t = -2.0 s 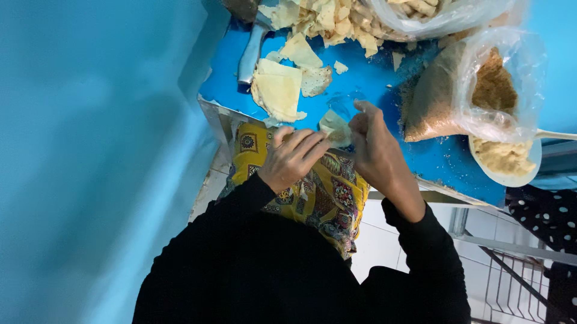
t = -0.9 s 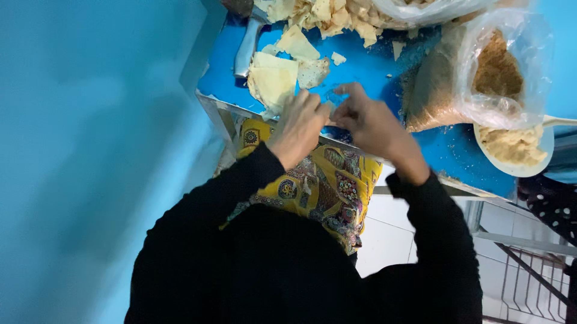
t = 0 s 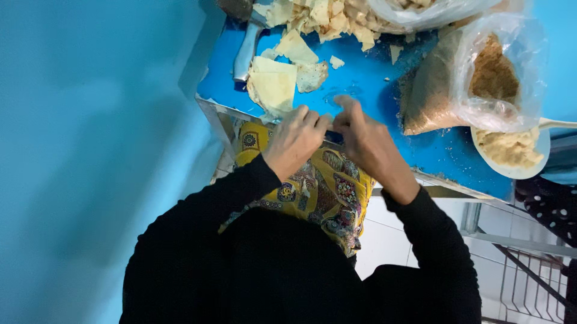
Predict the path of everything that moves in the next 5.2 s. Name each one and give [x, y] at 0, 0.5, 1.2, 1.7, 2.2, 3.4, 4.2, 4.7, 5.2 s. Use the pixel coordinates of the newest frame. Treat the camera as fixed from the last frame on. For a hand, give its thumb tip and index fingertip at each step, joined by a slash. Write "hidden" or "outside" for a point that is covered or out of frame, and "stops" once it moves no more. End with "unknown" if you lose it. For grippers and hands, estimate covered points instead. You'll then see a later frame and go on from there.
thin pale pastry wrapper: [331, 125] [329, 112] hidden hidden hidden hidden hidden hidden hidden
thin pale pastry wrapper: [273, 90] [273, 90] [269, 93] [327, 127] stops
left hand: [316, 131]/[319, 125] [333, 117]/[320, 78] [256, 102]/[264, 83] [317, 147]/[315, 127] [313, 137]/[318, 134] stops
right hand: [344, 130]/[341, 101] [329, 134]/[338, 80] [283, 109]/[276, 70] [361, 132]/[359, 97] [494, 177]/[499, 154] [356, 138]/[335, 118] [344, 147]/[328, 126] [337, 132]/[328, 105] [445, 121]/[415, 106]

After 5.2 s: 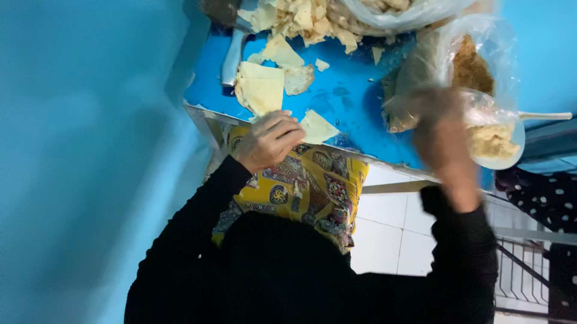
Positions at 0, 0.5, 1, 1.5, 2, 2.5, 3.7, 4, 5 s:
thin pale pastry wrapper: [317, 128] [317, 128] [317, 128] [317, 128] [317, 128] [315, 127] [315, 124] [315, 121] [312, 118]
left hand: [302, 140]/[303, 134] [302, 141]/[302, 133] [301, 139]/[302, 133] [303, 142]/[302, 135] [304, 138]/[302, 133] [300, 142]/[306, 132] [310, 125]/[309, 126] [307, 121]/[308, 121] [314, 134]/[299, 109]
right hand: [428, 116]/[400, 104] [443, 83]/[451, 68] [446, 86]/[454, 58] [368, 106]/[370, 86] [332, 141]/[331, 125] [337, 144]/[331, 127] [322, 129]/[319, 94] [327, 126]/[319, 91] [325, 135]/[319, 102]

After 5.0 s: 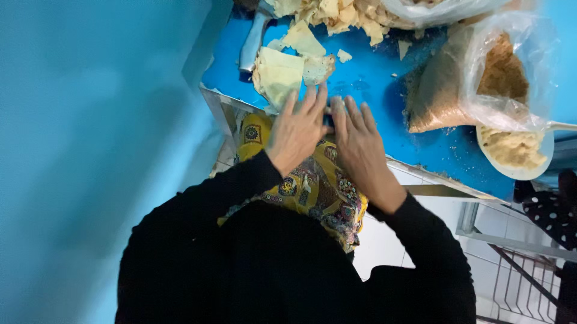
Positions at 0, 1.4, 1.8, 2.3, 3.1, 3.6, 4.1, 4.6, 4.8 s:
thin pale pastry wrapper: hidden [285, 83] [298, 83] [329, 106] [341, 106] [370, 95] [344, 119] stops
thin pale pastry wrapper: hidden hidden hidden hidden hidden [315, 94] [297, 62] stops
left hand: [329, 128]/[316, 101] [271, 86]/[275, 61] [296, 86]/[295, 70] [328, 104]/[328, 88] [343, 102]/[342, 94] [308, 86]/[306, 86] [326, 138]/[330, 123] [326, 137]/[331, 128] [327, 138]/[329, 128]
right hand: [340, 130]/[337, 95] [296, 81]/[297, 28] [320, 90]/[345, 31] [336, 108]/[358, 68] [350, 103]/[373, 65] [388, 82]/[422, 54] [391, 121]/[408, 97] [497, 176]/[502, 154] [490, 175]/[495, 152]

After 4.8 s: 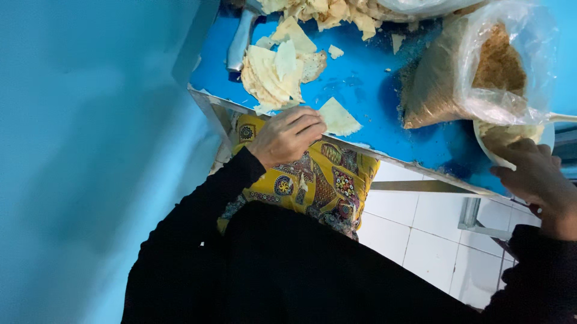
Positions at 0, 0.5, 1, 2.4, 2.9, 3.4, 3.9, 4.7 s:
left hand: [320, 136]/[322, 126] [318, 133]/[326, 126] [319, 135]/[325, 127] [318, 135]/[320, 126] [321, 125]/[310, 117] [318, 125]/[307, 115] [325, 138]/[326, 129] [319, 129]/[325, 124]
right hand: [489, 170]/[494, 146] [456, 159]/[456, 146] [349, 112]/[331, 94] [476, 65]/[482, 63] [433, 87]/[448, 69] [349, 137]/[339, 121] [363, 122]/[363, 103] [350, 122]/[352, 100]

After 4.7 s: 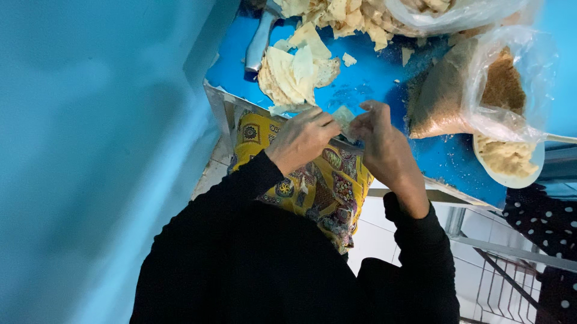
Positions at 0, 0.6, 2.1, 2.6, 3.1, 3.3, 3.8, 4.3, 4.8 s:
thin pale pastry wrapper: [343, 121] [345, 114] [344, 109] hidden hidden hidden hidden hidden hidden
thin pale pastry wrapper: [303, 65] [303, 65] [303, 65] [303, 65] [326, 51] [336, 75] [347, 105] [356, 110] [360, 113]
left hand: [329, 133]/[335, 128] [328, 130]/[337, 122] [341, 122]/[338, 84] [294, 95]/[283, 69] [292, 93]/[283, 69] [308, 85]/[303, 62] [342, 88]/[342, 80] [350, 116]/[351, 111] [355, 112]/[358, 101]
right hand: [361, 128]/[365, 107] [358, 126]/[356, 102] [351, 129]/[355, 93] [401, 40]/outside [342, 48]/[346, 7] [360, 65]/[360, 29] [353, 107]/[370, 67] [368, 122]/[389, 90] [366, 115]/[385, 78]

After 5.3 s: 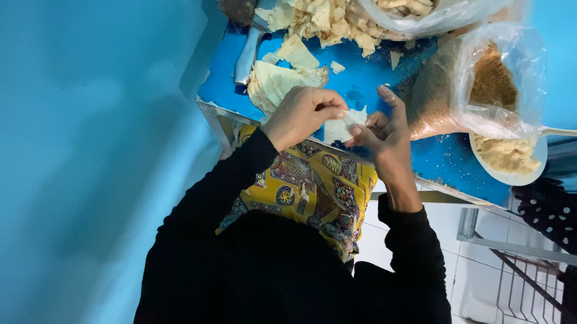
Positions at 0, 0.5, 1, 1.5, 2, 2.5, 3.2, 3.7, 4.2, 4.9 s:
thin pale pastry wrapper: [343, 125] [338, 128] [337, 135] stops
left hand: [339, 115]/[340, 109] [336, 113]/[336, 106] [324, 152]/[328, 138] [316, 147]/[320, 139] [315, 144]/[321, 138] [314, 144]/[320, 139] [316, 145]/[320, 137] [317, 146]/[321, 136] [317, 141]/[312, 133] [318, 142]/[318, 139]
right hand: [354, 129]/[380, 90] [347, 134]/[372, 99] [508, 187]/[523, 160] [500, 188]/[495, 165] [408, 152]/[386, 137] [355, 127]/[346, 111] [475, 98]/[460, 90] [464, 91]/[470, 66] [432, 97]/[437, 87] [359, 138]/[361, 126]

